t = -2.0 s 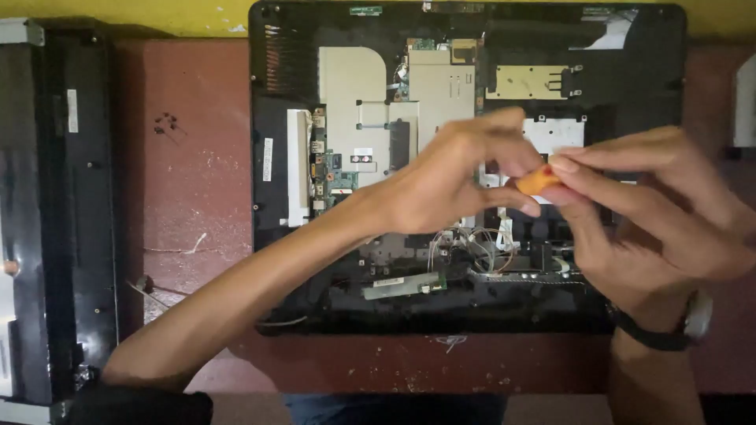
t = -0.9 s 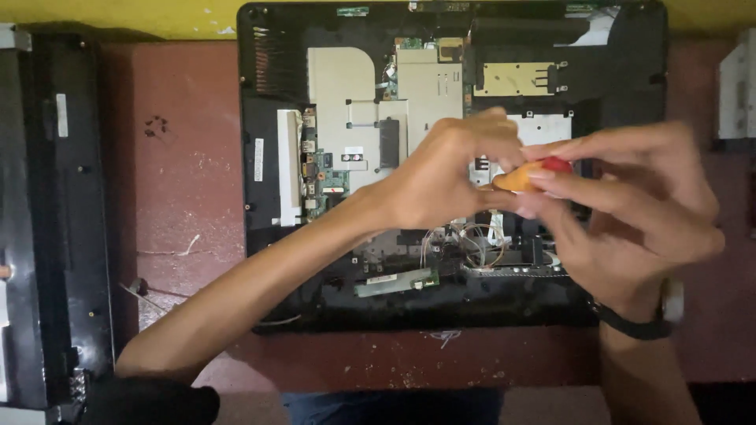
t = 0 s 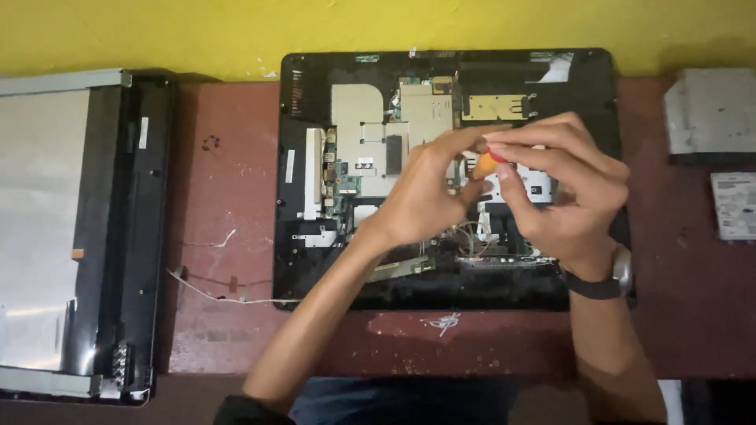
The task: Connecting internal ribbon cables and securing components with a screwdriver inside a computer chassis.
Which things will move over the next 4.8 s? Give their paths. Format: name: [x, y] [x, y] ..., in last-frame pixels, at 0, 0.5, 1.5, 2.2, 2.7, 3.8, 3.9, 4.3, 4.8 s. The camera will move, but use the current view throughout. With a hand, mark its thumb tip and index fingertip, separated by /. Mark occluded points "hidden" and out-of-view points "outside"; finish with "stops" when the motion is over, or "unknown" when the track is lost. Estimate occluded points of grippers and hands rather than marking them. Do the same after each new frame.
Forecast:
orange screwdriver with red cap: [484, 166] [485, 173] [489, 177] [487, 173] [488, 170] [656, 306] [655, 308] [510, 288] [367, 239]
left hand: [479, 181]/[506, 133] [480, 187]/[526, 116] [472, 191]/[517, 110] [462, 193]/[517, 99] [444, 180]/[481, 103] [459, 303]/[471, 290] [452, 307]/[457, 296] [383, 261]/[380, 252] [318, 266]/[341, 221]
right hand: [497, 156]/[493, 149] [493, 171]/[493, 160] [490, 182]/[501, 153] [496, 177]/[516, 143] [481, 177]/[511, 139] outside [755, 344]/outside [489, 276]/[527, 254] [374, 245]/[383, 215]

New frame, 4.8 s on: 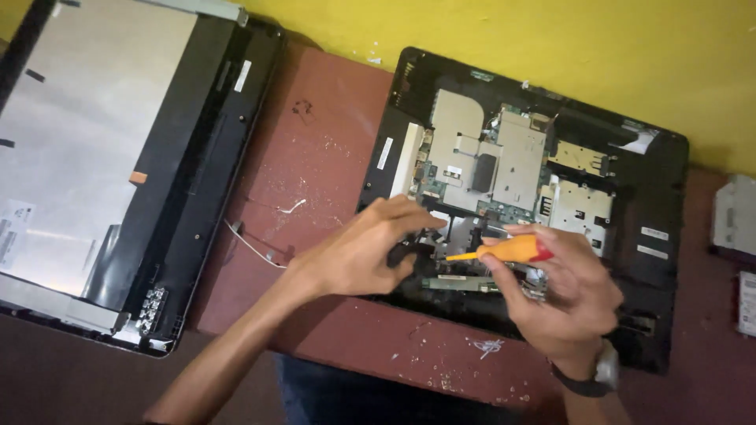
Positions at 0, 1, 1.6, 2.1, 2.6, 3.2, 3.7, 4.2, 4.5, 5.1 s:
orange screwdriver with red cap: [499, 250] [479, 244] [460, 243] [464, 253] [478, 252] [488, 258] [642, 301] [687, 277] [519, 320] [533, 300]
narrow green circuit board: [458, 283] [458, 283] [458, 283] [458, 283] [458, 283] [458, 283] [458, 283] [458, 283] [458, 283] [476, 260]
left hand: [407, 262]/[446, 224] [420, 298]/[460, 208] [454, 285]/[480, 186] [475, 276]/[509, 175] [471, 272]/[511, 183] [459, 273]/[503, 194] [522, 304]/[541, 268] [485, 256]/[488, 249] [430, 295]/[428, 289] [424, 297]/[419, 286]
right hand: [491, 257]/[544, 232] [471, 249]/[510, 226] [473, 257]/[482, 227] [494, 271]/[475, 242] [492, 283]/[472, 263] [488, 275]/[498, 233] [684, 312]/[725, 284] [694, 302]/[699, 291] [515, 317]/[522, 300] [489, 281]/[520, 286]

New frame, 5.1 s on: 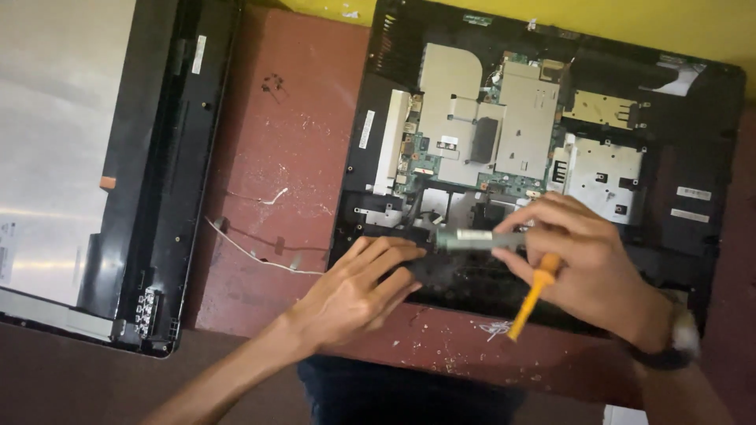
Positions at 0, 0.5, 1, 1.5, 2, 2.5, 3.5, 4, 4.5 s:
orange screwdriver with red cap: [540, 283] [494, 282] [496, 277] [495, 278] [490, 271] [630, 328] [543, 224] [592, 242] [545, 191]
narrow green circuit board: [476, 240] [457, 239] [459, 236] [458, 238] [458, 241] [474, 246] [480, 250] [497, 240] [488, 242]
left hand: [419, 286]/[412, 275] [425, 265]/[410, 263] [417, 262]/[403, 261] [421, 258]/[407, 256] [441, 252]/[439, 253] [432, 242]/[448, 249] [456, 258]/[458, 256] [471, 250]/[460, 254] [467, 252]/[467, 249]
right hand: [490, 263]/[525, 268] [472, 250]/[498, 267] [472, 254]/[501, 264] [468, 256]/[497, 263] [462, 253]/[499, 261] [581, 297]/[591, 279] [528, 232]/[515, 229] [541, 273]/[535, 228] [529, 221]/[515, 212]

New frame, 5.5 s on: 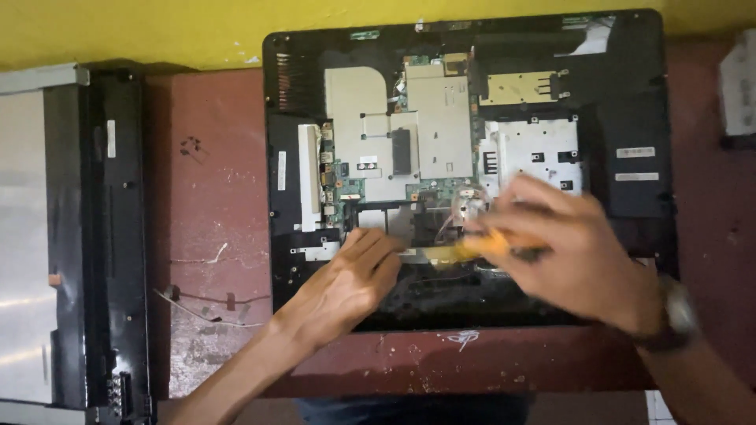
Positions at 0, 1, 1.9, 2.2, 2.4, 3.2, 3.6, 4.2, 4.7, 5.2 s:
orange screwdriver with red cap: [482, 246] [466, 317] [516, 314] [517, 308] [501, 317] [580, 258] [646, 238] [560, 258] [496, 242] [486, 237]
narrow green circuit board: [423, 254] [418, 253] [399, 265] [399, 265] [399, 265] [399, 265] [435, 249] stops
left hand: [387, 260]/[396, 265] [395, 263]/[388, 265] [416, 326]/[401, 308] [421, 317]/[399, 309] [399, 288]/[393, 308] [436, 270]/[422, 246] [381, 267]/[428, 247] [396, 254]/[416, 260] [385, 265]/[411, 263] [384, 260]/[412, 260]
right hand: [470, 252]/[467, 227] [453, 302]/[451, 262] [540, 347]/[517, 307] [548, 339]/[516, 293] [534, 330]/[498, 296] [565, 260]/[695, 212] [633, 233]/[647, 233] [534, 266]/[612, 206] [484, 257]/[509, 201] [477, 260]/[490, 203]

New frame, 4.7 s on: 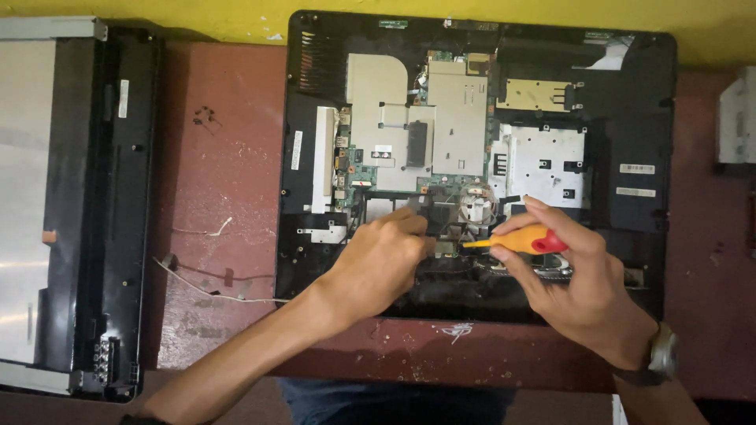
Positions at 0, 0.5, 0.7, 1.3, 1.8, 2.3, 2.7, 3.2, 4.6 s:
orange screwdriver with red cap: [514, 241] [504, 235] [490, 241] [475, 246] [492, 228] [471, 267] [493, 233] [491, 241] [481, 244]
left hand: [392, 256]/[418, 257] [391, 251]/[419, 254] [391, 253]/[415, 256] [400, 243]/[410, 253] [481, 248]/[476, 184] [424, 257]/[422, 245] stops
right hand: [498, 255]/[533, 201] [490, 257]/[515, 201] [482, 264]/[490, 212] [468, 245]/[530, 238] [445, 239]/[514, 208] [519, 291]/[479, 269] [508, 246]/[514, 224] [480, 253]/[477, 244] [483, 259]/[487, 244]

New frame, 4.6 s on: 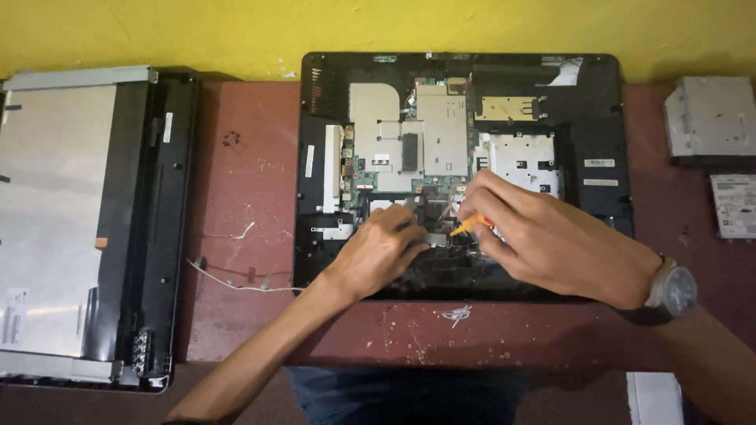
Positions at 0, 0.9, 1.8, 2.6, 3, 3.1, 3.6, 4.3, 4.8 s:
orange screwdriver with red cap: [471, 222] [468, 224] [466, 224] [466, 225] [474, 230] [474, 230] [469, 221] [487, 229] [472, 230]
left hand: [426, 245]/[422, 242] [400, 256]/[422, 221] [393, 248]/[402, 228] [387, 249]/[416, 234] [406, 254]/[411, 236] [419, 254]/[419, 221] [386, 239]/[411, 232] [400, 250]/[413, 242] [401, 248]/[413, 233]
right hand: [474, 233]/[477, 223] [474, 237]/[464, 220] [472, 236]/[468, 217] [503, 227]/[475, 216] [439, 250]/[524, 242] [436, 254]/[524, 242] [466, 240]/[472, 208] [516, 244]/[468, 232] [511, 258]/[476, 240]

